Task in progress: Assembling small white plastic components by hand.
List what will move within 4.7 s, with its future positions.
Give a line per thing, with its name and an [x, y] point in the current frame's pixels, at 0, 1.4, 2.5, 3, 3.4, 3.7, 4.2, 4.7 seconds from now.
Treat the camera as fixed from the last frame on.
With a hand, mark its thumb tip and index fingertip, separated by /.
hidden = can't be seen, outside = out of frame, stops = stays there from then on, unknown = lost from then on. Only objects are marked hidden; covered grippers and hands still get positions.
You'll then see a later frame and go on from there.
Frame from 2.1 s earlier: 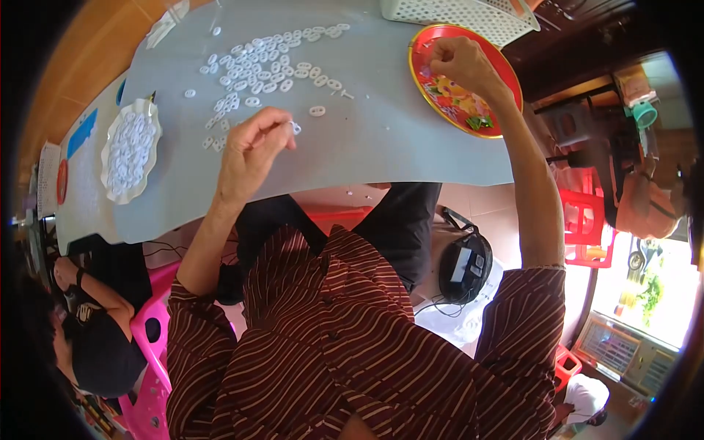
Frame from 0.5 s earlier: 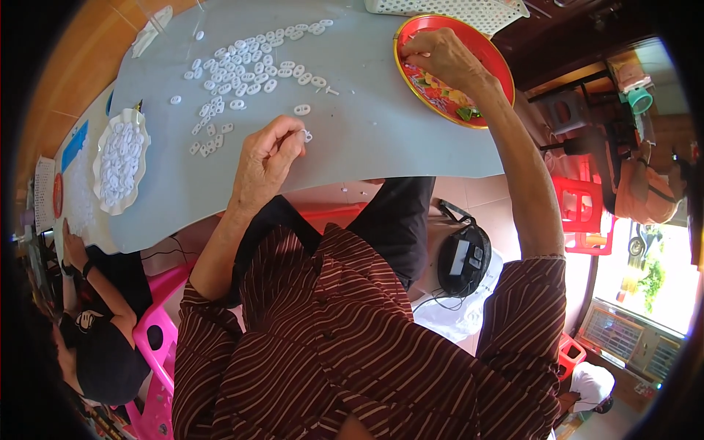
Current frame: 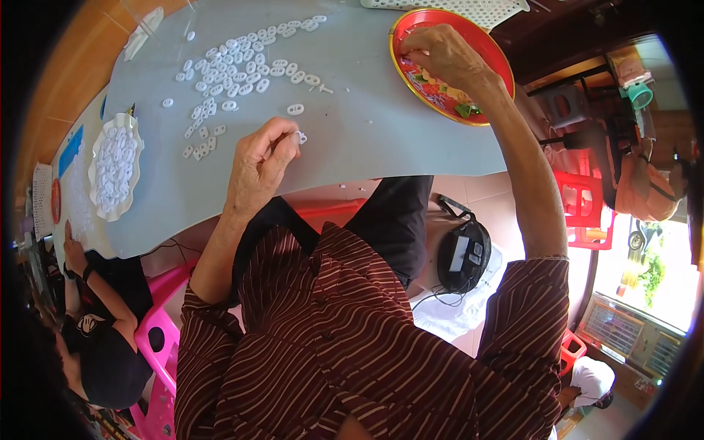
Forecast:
left hand: [295, 137]/[295, 136] [295, 128]/[300, 132] [300, 128]/[303, 131] stops
right hand: [410, 56]/[410, 51] [310, 113]/[308, 107] [315, 115]/[314, 95] [313, 116]/[313, 99] [316, 118]/[312, 111] [312, 123]/[315, 124] [310, 121]/[311, 123] [306, 126]/[313, 129]

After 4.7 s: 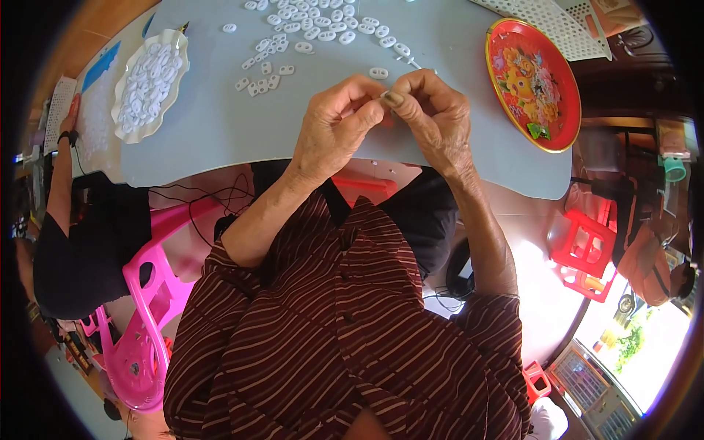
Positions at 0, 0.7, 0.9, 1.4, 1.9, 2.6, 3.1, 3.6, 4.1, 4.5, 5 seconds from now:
white rectangular two-hole plastic plate: [385, 97] [403, 87] [409, 84] [415, 87] [406, 88] [407, 88] [402, 91] [407, 88] [405, 95] [406, 90] [409, 89]
white oval two-hole plastic cover: [378, 73] [379, 71] [379, 74] [395, 75] [392, 72] [393, 103] [391, 104] [387, 104] [386, 104] [390, 75] [400, 75]
left hand: [383, 103]/[382, 104] [373, 77]/[371, 68] [374, 78]/[378, 67] [392, 81]/[400, 63] [385, 63]/[389, 61] [391, 92]/[402, 72] [389, 94]/[399, 89] [382, 96]/[394, 91] [383, 95]/[397, 85] [383, 66]/[391, 54] [397, 66]/[400, 51]
right hand: [390, 94]/[393, 99] [409, 85]/[409, 88] [417, 81]/[413, 82] [423, 83]/[419, 81] [413, 91]/[410, 77] [411, 93]/[410, 84] [404, 98]/[407, 84] [416, 87]/[404, 81] [409, 96]/[401, 84] [405, 93]/[405, 81] [409, 92]/[413, 73]

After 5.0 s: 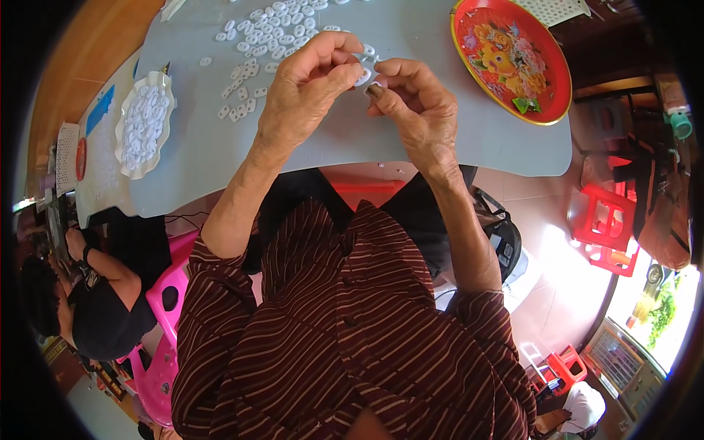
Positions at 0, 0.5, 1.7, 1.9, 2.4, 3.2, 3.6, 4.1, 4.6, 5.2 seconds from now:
white oval two-hole plastic cover: [362, 76] [374, 74] [367, 81] [368, 83] [368, 89] [371, 84] hidden hidden hidden hidden
left hand: [357, 68]/[358, 52] [370, 68]/[370, 52] [353, 76]/[345, 90] [355, 77]/[346, 93] [354, 85]/[345, 98] [358, 83]/[353, 91] [360, 104]/[352, 115] [374, 94]/[370, 101] [377, 84]/[373, 96] [383, 81]/[371, 95]
right hand: [374, 91]/[376, 71] [380, 87]/[384, 68] [363, 104]/[369, 72] [362, 105]/[367, 75] [364, 107]/[372, 86] [369, 97]/[372, 88] outside outside [322, 17]/[328, 19] [333, 29]/[334, 30]

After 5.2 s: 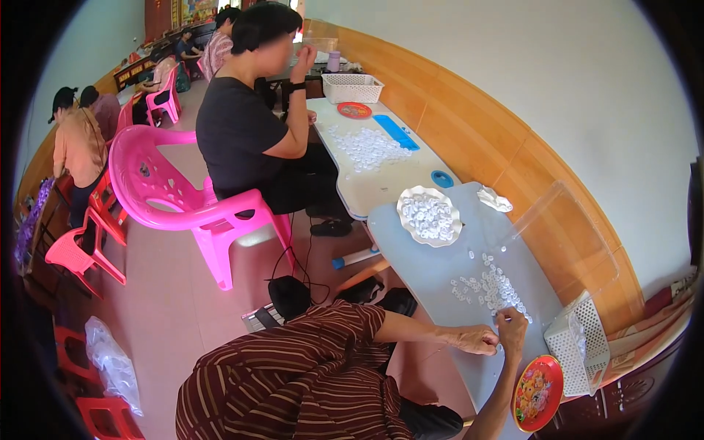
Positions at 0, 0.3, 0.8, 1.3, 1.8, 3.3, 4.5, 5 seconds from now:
left hand: [492, 352]/[481, 351] [493, 352]/[483, 350] [485, 359]/[480, 358] [474, 361]/[477, 357] [474, 364]/[477, 360] [461, 360]/[462, 356] [456, 328]/[454, 328] [458, 328]/[456, 328]
right hand: [502, 313]/[501, 314] [504, 318]/[504, 316] [512, 332]/[515, 329] [527, 342]/[527, 338] [508, 340]/[508, 337] [473, 303]/[473, 299] stops

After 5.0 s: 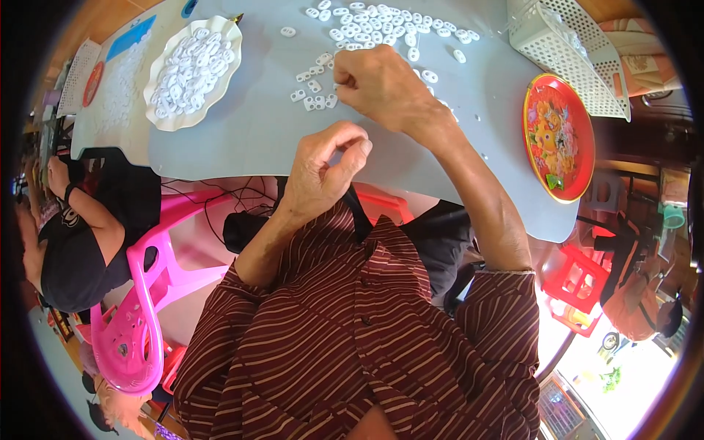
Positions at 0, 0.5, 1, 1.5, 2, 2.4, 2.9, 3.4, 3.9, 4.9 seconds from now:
white rectangular two-hole plastic plate: [337, 87] [401, 112] [409, 120] [413, 114] [402, 121] [408, 122] [419, 123] [421, 126] [425, 131] [426, 133]
left hand: [367, 150]/[365, 149] [397, 117]/[394, 117] [404, 117]/[402, 116] [405, 117]/[404, 113] [394, 121]/[395, 128] [401, 124]/[399, 127] [413, 125]/[408, 129] [412, 125]/[417, 133] [420, 130]/[418, 136] [421, 133]/[418, 140]
right hand: [350, 88]/[352, 80] [410, 114]/[408, 102] [418, 121]/[409, 106] [418, 116]/[412, 113] [482, 100]/[476, 96] [546, 105]/[545, 105] [541, 105]/[554, 107] [443, 124]/[436, 116] [438, 127]/[438, 111] [436, 133]/[440, 112]

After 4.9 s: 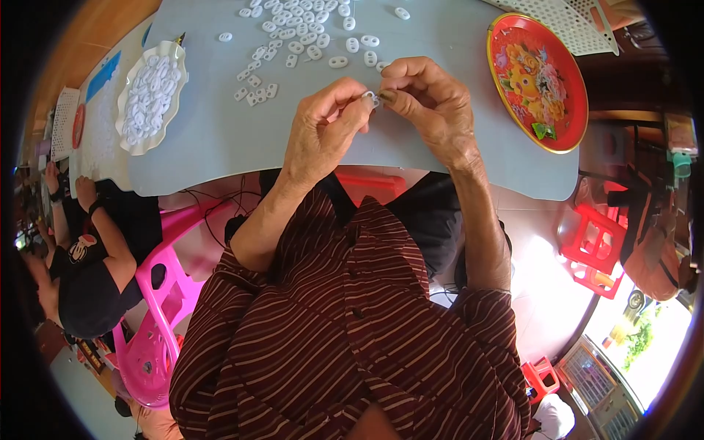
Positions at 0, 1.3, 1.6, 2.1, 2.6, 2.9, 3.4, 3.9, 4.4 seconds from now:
white rectangular two-hole plastic plate: [371, 99] [376, 99] [376, 100] [371, 98] [380, 89] stops
white oval two-hole plastic cover: [338, 62] [338, 62] [338, 62] [338, 62] [340, 61] [346, 70] [369, 77] [382, 79] [382, 79]
left hand: [368, 101]/[369, 109] [374, 105]/[372, 114] [377, 106]/[375, 113] [364, 105]/[369, 104] [333, 72]/[335, 64] [345, 69]/[346, 71] [363, 72]/[373, 78] [376, 70]/[373, 80] [376, 77]/[373, 87]
right hand: [385, 97]/[386, 74] [387, 84]/[388, 93] [383, 92]/[384, 96] [377, 102]/[378, 98] [383, 91]/[383, 86] [386, 92]/[385, 86] [381, 96]/[384, 73] stops

